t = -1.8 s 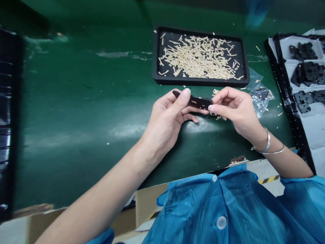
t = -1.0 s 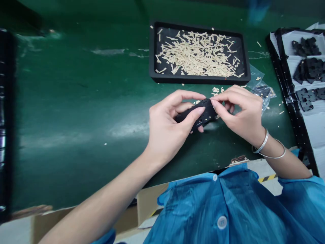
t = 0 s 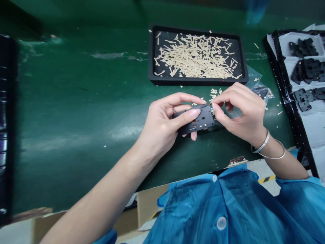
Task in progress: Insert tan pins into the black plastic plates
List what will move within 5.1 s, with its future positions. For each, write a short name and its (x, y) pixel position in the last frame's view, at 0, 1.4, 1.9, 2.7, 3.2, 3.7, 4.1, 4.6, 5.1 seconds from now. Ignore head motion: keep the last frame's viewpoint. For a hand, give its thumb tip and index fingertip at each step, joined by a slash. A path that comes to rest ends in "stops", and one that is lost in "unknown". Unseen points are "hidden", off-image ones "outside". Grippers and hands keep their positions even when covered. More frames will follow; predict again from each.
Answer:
black plastic plate: (197, 119) (194, 123) (188, 107) (192, 113) (192, 112) (200, 120) (200, 120) (202, 125) (196, 121)
left hand: (207, 113)/(203, 105) (206, 116)/(202, 112) (195, 99)/(189, 93) (200, 105)/(193, 95) (200, 113)/(199, 107) (188, 121)/(197, 134) (188, 118)/(193, 132) (209, 128)/(199, 136) (199, 105)/(193, 119)
right hand: (214, 101)/(212, 110) (216, 112)/(212, 121) (211, 118)/(195, 109) (215, 103)/(206, 96) (208, 107)/(207, 107) (213, 118)/(211, 129) (213, 118)/(211, 129) (212, 118)/(209, 130) (200, 116)/(208, 113)

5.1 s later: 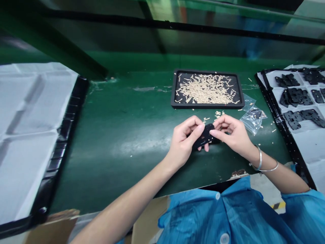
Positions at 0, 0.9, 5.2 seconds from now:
black plastic plate: (205, 136) (201, 139) (262, 64)
right hand: (208, 133)/(213, 131) (206, 133)/(211, 129) (295, 113)/(299, 109)

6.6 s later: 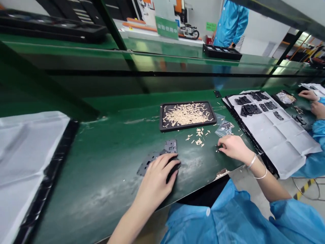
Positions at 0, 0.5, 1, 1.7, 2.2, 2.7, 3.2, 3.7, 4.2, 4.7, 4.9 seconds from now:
small black part with tan pin: hidden (216, 149) (200, 146) (191, 140) stops
left hand: (176, 168)/(180, 165) (199, 149)/(203, 148) (201, 142)/(203, 151) (191, 139)/(191, 146) (189, 139)/(188, 146) (193, 141)/(191, 150) (190, 139)/(189, 148) (189, 142)/(191, 146) (190, 142)/(190, 148) (189, 138)/(192, 143) (190, 140)/(191, 148)
right hand: (220, 150)/(219, 149) (217, 150)/(218, 151) (199, 147)/(203, 147) (191, 139)/(195, 141) (189, 144)/(192, 144) (192, 141)/(193, 144) (192, 139)/(187, 138) (191, 141)/(187, 142) (196, 135)/(194, 139) (192, 140)/(189, 140) (193, 139)/(191, 142)

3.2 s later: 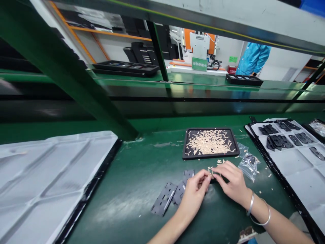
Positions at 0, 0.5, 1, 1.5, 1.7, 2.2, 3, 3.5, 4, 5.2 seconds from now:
small black part with tan pin: (212, 174) (210, 173) (213, 176) (213, 173) (213, 175) (212, 173) (212, 175) (209, 175) (214, 180) (217, 184)
left hand: (215, 174)/(211, 183) (212, 176)/(213, 181) (214, 177)/(212, 184) (213, 173)/(215, 177) (214, 176)/(214, 184) (212, 177)/(214, 183) (211, 178)/(214, 183) (209, 181)/(209, 179) (215, 180)/(213, 188) (218, 184)/(214, 185)
right hand: (216, 174)/(211, 172) (214, 175)/(210, 176) (220, 168)/(217, 173) (216, 175)/(213, 176) (217, 175)/(215, 178) (216, 173)/(215, 177) (213, 175)/(211, 178) (210, 175)/(209, 177) (226, 165)/(217, 167) (216, 184)/(219, 185)

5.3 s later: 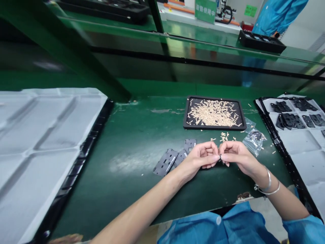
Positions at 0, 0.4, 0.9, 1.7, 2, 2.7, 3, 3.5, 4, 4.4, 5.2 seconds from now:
black plastic plate: (190, 144) (190, 142) (203, 147) (209, 146) (206, 145) stops
small black part with tan pin: (220, 157) (225, 149) (225, 148) (220, 153) (219, 151) (217, 155) stops
left hand: (223, 158)/(215, 158) (207, 142)/(196, 147) (205, 149)/(199, 149) (215, 144)/(208, 142) (212, 143)/(202, 142) (213, 144)/(204, 143) stops
right hand: (219, 158)/(222, 159) (224, 151)/(226, 152) (223, 148)/(225, 150) (218, 154)/(222, 154) (220, 150)/(223, 152) (218, 155)/(222, 157) (218, 155)/(222, 158) stops

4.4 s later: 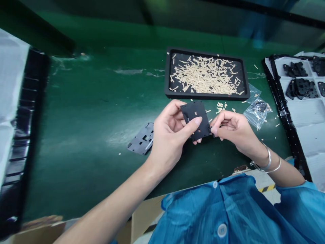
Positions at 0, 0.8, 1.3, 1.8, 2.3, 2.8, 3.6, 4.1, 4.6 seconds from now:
black plastic plate: (196, 121) (197, 121) (196, 120) (195, 118) (193, 117) (194, 118) (198, 118) (198, 119) (204, 121)
left hand: (205, 119)/(192, 116) (204, 119)/(191, 115) (205, 119)/(192, 114) (206, 118)/(191, 113) (203, 116)/(187, 111) (206, 118)/(191, 112) (207, 118)/(193, 110) (207, 120)/(190, 112) (208, 122)/(199, 115)
right hand: (208, 131)/(216, 132) (210, 133)/(217, 133) (209, 132)/(217, 132) (204, 133)/(213, 126) (212, 124)/(215, 125) (203, 134)/(214, 129) (209, 131)/(216, 129) (210, 133)/(215, 133) (210, 140)/(216, 132)

